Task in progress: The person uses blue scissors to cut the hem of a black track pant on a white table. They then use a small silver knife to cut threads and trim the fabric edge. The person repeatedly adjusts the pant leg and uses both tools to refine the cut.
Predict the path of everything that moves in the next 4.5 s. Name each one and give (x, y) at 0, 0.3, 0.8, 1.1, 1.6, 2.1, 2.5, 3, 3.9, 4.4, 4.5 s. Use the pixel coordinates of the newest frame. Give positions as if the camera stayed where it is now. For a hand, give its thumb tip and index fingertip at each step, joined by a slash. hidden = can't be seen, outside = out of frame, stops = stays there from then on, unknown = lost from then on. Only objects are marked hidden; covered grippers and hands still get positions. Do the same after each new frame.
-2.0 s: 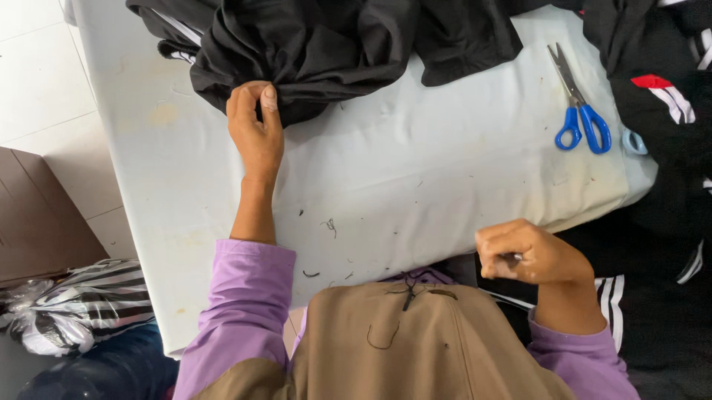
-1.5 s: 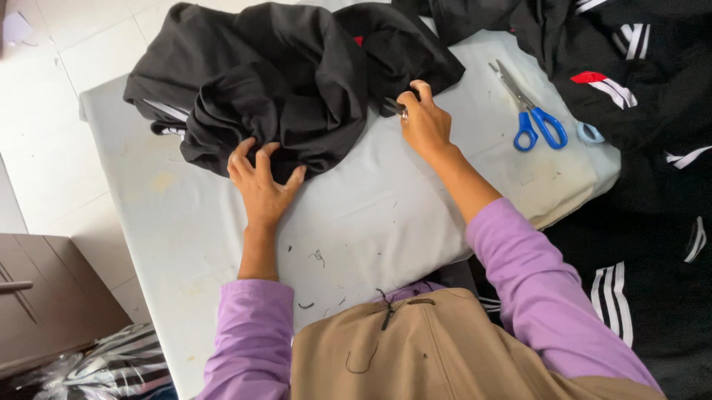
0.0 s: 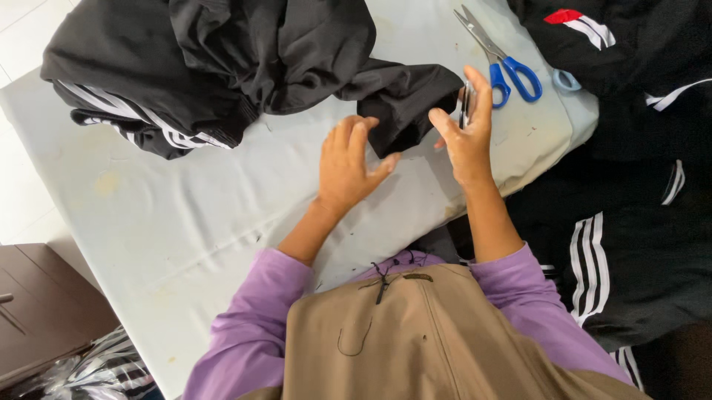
black track pants with white stripes: (228, 69) (227, 65) (215, 72) (218, 77) (223, 77) (226, 85) (236, 92) stops
small silver thread snips: (464, 107) (460, 92) (445, 126) (433, 138) (399, 151) (407, 164) (394, 202) (393, 153) (400, 145) (400, 212) (413, 181)
left hand: (395, 153)/(371, 122) (377, 153)/(366, 129) (293, 130)/(302, 135) (301, 122)/(317, 110) (350, 143)/(338, 109) (364, 145)/(342, 110) (363, 142)/(347, 113) (359, 143)/(344, 109) (357, 144)/(343, 109) (345, 137)/(338, 106) (346, 138)/(342, 108)
right hand: (435, 105)/(457, 76) (446, 91)/(435, 83) (429, 112)/(439, 137) (417, 130)/(424, 138) (367, 145)/(381, 130) (390, 158)/(387, 160) (380, 214)/(376, 191) (386, 149)/(383, 129) (384, 145)/(388, 122) (375, 217)/(381, 218) (385, 185)/(384, 184)

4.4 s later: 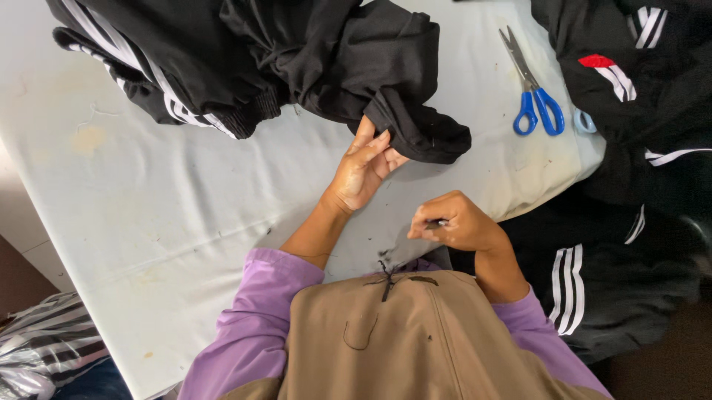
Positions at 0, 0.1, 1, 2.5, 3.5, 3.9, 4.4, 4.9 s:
black track pants with white stripes: (269, 56) (270, 58) (266, 60) (298, 35) (265, 28) (267, 37) (253, 34) (258, 31)
small silver thread snips: (437, 223) (456, 195) (503, 161) (459, 172) (458, 101) (487, 173) (444, 179) (457, 181)
left hand: (387, 135)/(385, 99) (385, 135)/(385, 102) (354, 130)/(371, 119) (433, 155)/(429, 137) (415, 168)/(419, 143) (426, 170)/(421, 134) (410, 176)/(412, 139) (412, 182)/(410, 140)
right hand: (410, 224)/(415, 226) (424, 192)/(424, 192) (472, 159)/(472, 154) (444, 159)/(441, 160) (438, 106)/(431, 89) (464, 164)/(462, 158) (428, 170)/(442, 157) (440, 168)/(439, 167)

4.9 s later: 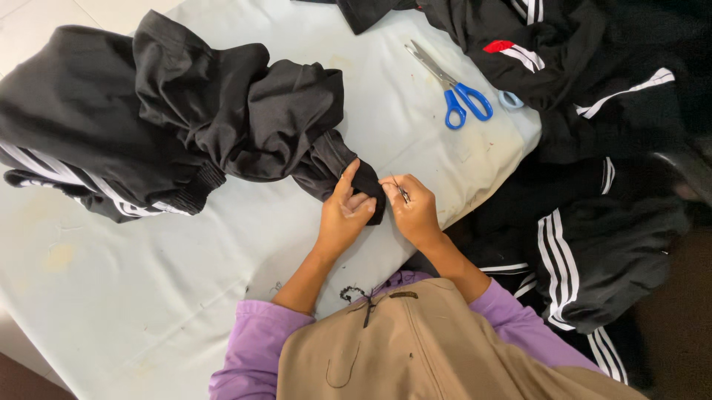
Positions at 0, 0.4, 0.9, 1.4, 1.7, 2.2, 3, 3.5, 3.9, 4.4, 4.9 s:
black track pants with white stripes: (184, 120) (183, 120) (182, 121) (191, 126) (193, 129) stops
small silver thread snips: (402, 192) (401, 192) (396, 191) (403, 202) (388, 228) (388, 203) (406, 197) (417, 208) (391, 246) (395, 201) (399, 201)
left hand: (368, 204)/(353, 167) (372, 203)/(360, 169) (376, 204)/(370, 174) (373, 199)/(365, 169) (373, 200)/(365, 170) (371, 199)/(365, 169) (375, 200)/(368, 169) (370, 196)/(362, 163) stops
right hand: (383, 185)/(381, 184) (383, 186)/(383, 189) (381, 188)/(383, 191) (392, 206)/(392, 207) (387, 228)/(383, 209) (396, 204)/(395, 184) (401, 195)/(407, 178) (412, 205)/(412, 206) (392, 252)/(379, 231) (390, 203)/(389, 204) (394, 200)/(403, 191)

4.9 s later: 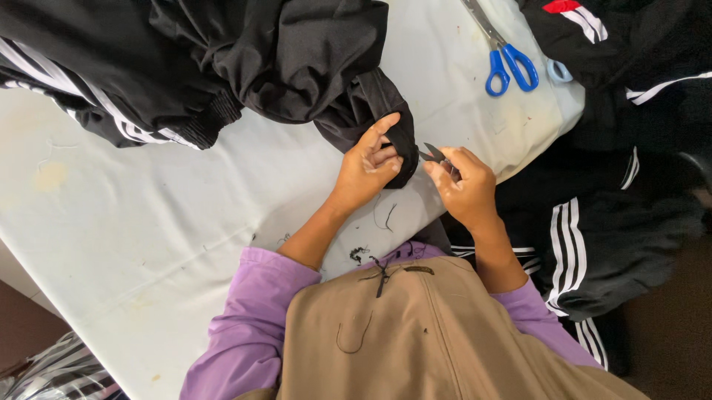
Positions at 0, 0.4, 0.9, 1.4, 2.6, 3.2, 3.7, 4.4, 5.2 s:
black track pants with white stripes: (214, 56) (215, 57) (215, 55) (209, 54) (211, 50) (203, 50) (181, 43) (173, 81) (192, 61)
small silver thread snips: (443, 162) (430, 161) (427, 160) (417, 100) (439, 170) (450, 103) stops
left hand: (397, 163)/(394, 117) (400, 165)/(398, 118) (400, 167)/(391, 109) (398, 167)/(372, 101) (400, 158)/(394, 113) (342, 130)/(353, 94) (363, 164)/(357, 99) (340, 195)/(297, 195) (326, 162)/(310, 168)
right hand: (423, 163)/(435, 155) (415, 159)/(425, 155) (405, 154)/(412, 144) (402, 96)/(400, 85) (417, 181)/(418, 185) (454, 87)/(472, 57) (379, 148)/(363, 125) (443, 83)/(437, 89) (389, 25)/outside

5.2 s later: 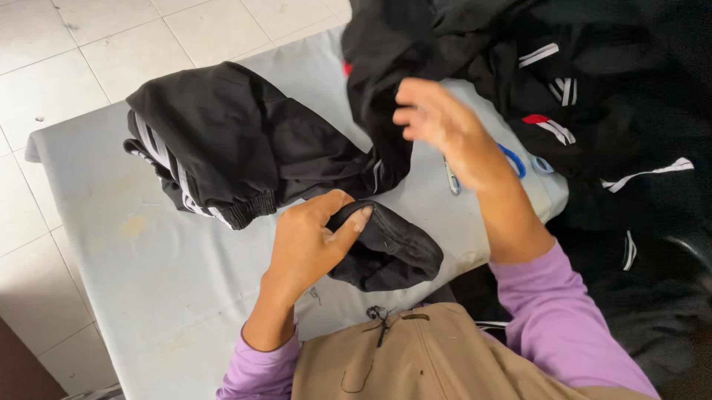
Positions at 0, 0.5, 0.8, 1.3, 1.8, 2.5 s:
black track pants with white stripes: (284, 144) (327, 141) (319, 134) (279, 151) (288, 148) (275, 150)
left hand: (364, 213)/(352, 219) (324, 152)/(307, 145) (218, 70)/(210, 76) (278, 122)/(268, 103) (105, 192)/(120, 144) (369, 190)/(366, 181)
right hand: (410, 127)/(404, 88) (501, 169)/(493, 165) (508, 142)/(498, 143) (481, 132)/(470, 128) (531, 134)/(529, 135) (482, 134)/(478, 131)

